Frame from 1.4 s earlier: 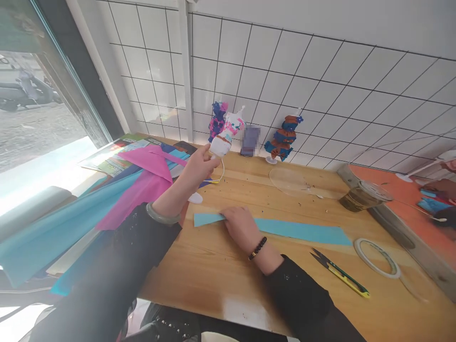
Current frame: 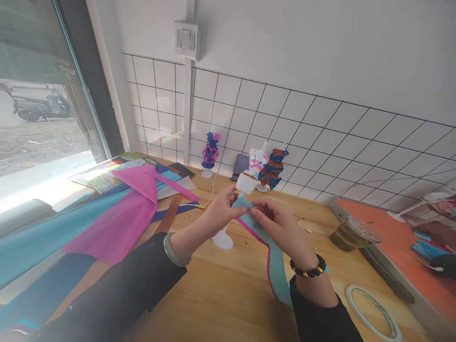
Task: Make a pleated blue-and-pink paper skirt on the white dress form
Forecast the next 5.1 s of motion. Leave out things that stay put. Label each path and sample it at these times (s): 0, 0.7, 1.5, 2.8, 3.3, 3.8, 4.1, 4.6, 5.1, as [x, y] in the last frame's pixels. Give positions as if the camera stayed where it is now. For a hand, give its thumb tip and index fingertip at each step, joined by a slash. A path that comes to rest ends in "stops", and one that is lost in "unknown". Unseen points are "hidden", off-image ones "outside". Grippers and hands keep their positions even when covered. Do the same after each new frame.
white dress form on a stand: [249, 178] [239, 182] [249, 186] [256, 187] stops
blue-and-pink paper strip: [275, 256] [278, 265] [278, 270] [278, 266] [274, 265] stops
left hand: [251, 209]/[250, 190] [249, 200]/[242, 197] [245, 201]/[235, 202] [249, 201]/[242, 214] [246, 209]/[239, 215] [246, 202]/[239, 213] stops
right hand: [251, 209]/[250, 211] [256, 216]/[256, 226] [251, 225]/[242, 211] [260, 213]/[258, 224] [257, 207]/[258, 220] stops

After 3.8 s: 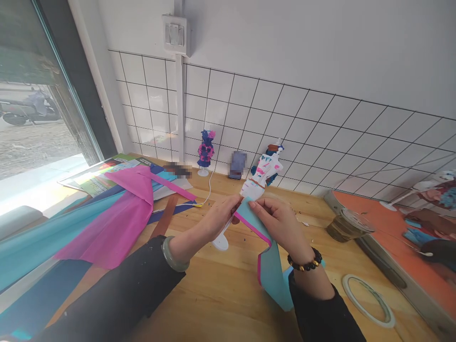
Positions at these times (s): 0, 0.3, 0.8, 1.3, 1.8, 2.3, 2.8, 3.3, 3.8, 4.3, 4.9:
white dress form on a stand: [256, 184] [255, 185] [255, 185] [254, 186] [254, 186] [253, 185] [252, 186] [250, 188] [252, 191] [251, 195] [249, 194]
blue-and-pink paper strip: [271, 259] [271, 260] [270, 260] [270, 261] [270, 261] [270, 262] [269, 263] [269, 263] [271, 265] [273, 269] [269, 267]
left hand: [242, 199]/[235, 210] [241, 199]/[236, 211] [241, 199]/[235, 211] [243, 200]/[235, 213] [242, 199]/[236, 214] [245, 200]/[240, 214] [246, 202]/[243, 213] [239, 196]/[238, 211] [245, 197]/[247, 198] [247, 210]/[249, 187] [240, 210]/[248, 184]
right hand: [251, 202]/[252, 215] [251, 202]/[251, 215] [252, 202]/[252, 216] [251, 201]/[254, 217] [251, 202]/[253, 217] [250, 201]/[255, 218] [249, 202]/[255, 218] [247, 204]/[255, 221] [250, 205]/[262, 221] [251, 210]/[264, 226] [245, 216]/[256, 228]

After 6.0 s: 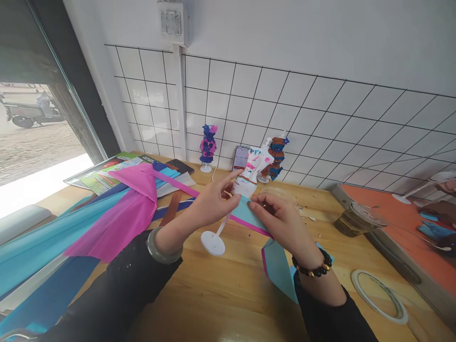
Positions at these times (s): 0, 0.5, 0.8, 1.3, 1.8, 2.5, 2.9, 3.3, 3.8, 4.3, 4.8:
white dress form on a stand: [247, 181] [247, 183] [248, 182] [249, 184] [250, 184] [251, 184] [250, 185] [239, 177] [238, 178] [236, 175] [237, 174]
blue-and-pink paper strip: [275, 258] [277, 258] [276, 259] [275, 257] [276, 256] [275, 254] [274, 254] [273, 262] [240, 198] [236, 196] [265, 240]
left hand: [239, 195]/[244, 170] [239, 198]/[244, 170] [240, 198]/[244, 171] [242, 203]/[247, 172] [244, 203]/[247, 172] [248, 201]/[248, 175] [249, 200]/[247, 174] [239, 190]/[235, 170] [239, 191]/[234, 173] [236, 185]/[231, 169] [235, 189]/[235, 167]
right hand: [251, 204]/[247, 208] [250, 206]/[244, 205] [251, 207]/[244, 204] [252, 205]/[248, 207] [252, 202]/[251, 207] [251, 202]/[255, 207] [250, 202]/[254, 207] [240, 214]/[244, 201] [237, 209]/[234, 213] [241, 217]/[233, 214] [246, 202]/[246, 195]

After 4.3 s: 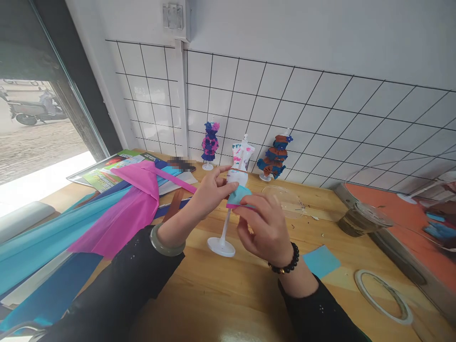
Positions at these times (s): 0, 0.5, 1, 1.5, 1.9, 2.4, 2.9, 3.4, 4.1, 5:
white dress form on a stand: [239, 173] [241, 172] [224, 171] [241, 183] [242, 182] [243, 179] stops
blue-and-pink paper strip: [239, 195] [268, 239] [260, 237] [266, 245] [263, 247] [268, 253] stops
left hand: [239, 183]/[234, 167] [239, 187]/[238, 165] [221, 185]/[227, 164] [236, 199]/[245, 177] [234, 197]/[244, 173] [237, 197]/[244, 168] [238, 192]/[244, 168] [238, 191]/[243, 166] [236, 192]/[245, 167] [235, 194]/[245, 167]
right hand: [245, 216]/[236, 213] [250, 201]/[249, 193] [248, 223]/[244, 227] [247, 209]/[243, 209] [243, 205]/[241, 208] [243, 203]/[242, 209] [243, 206]/[238, 210] [243, 204]/[239, 209] [240, 206]/[237, 211] [245, 202]/[238, 200]

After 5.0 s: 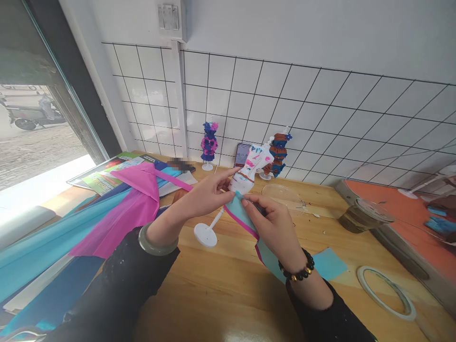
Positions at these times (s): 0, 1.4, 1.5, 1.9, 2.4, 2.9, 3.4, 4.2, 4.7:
left hand: [235, 194]/[244, 166] [241, 196]/[246, 169] [241, 196]/[247, 169] [241, 197]/[246, 169] [243, 198]/[247, 170] stops
right hand: [245, 202]/[238, 200] [244, 202]/[246, 208] [245, 202]/[245, 206] [247, 204]/[241, 203] [248, 201]/[246, 203] [249, 200]/[248, 202] [249, 200]/[250, 202] [246, 204]/[253, 202] [246, 202]/[251, 199]

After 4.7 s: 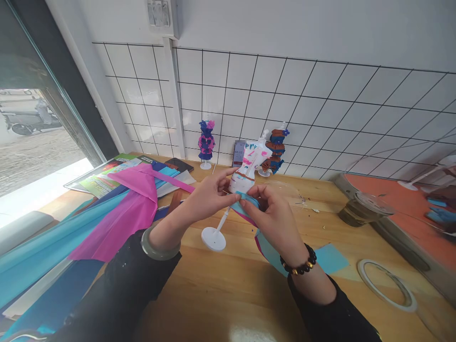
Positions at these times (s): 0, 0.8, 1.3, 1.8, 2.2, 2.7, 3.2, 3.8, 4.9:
blue-and-pink paper strip: [267, 247] [264, 240] [267, 243] [262, 243] [264, 245] [266, 248] [265, 247] [265, 246] [257, 241]
right hand: [243, 200]/[248, 197] [244, 199]/[242, 204] [239, 202]/[244, 207] [239, 204]/[241, 209] [240, 201]/[241, 207] [242, 200]/[239, 201] [241, 198]/[241, 202] [241, 198]/[241, 203] [241, 197]/[244, 202]

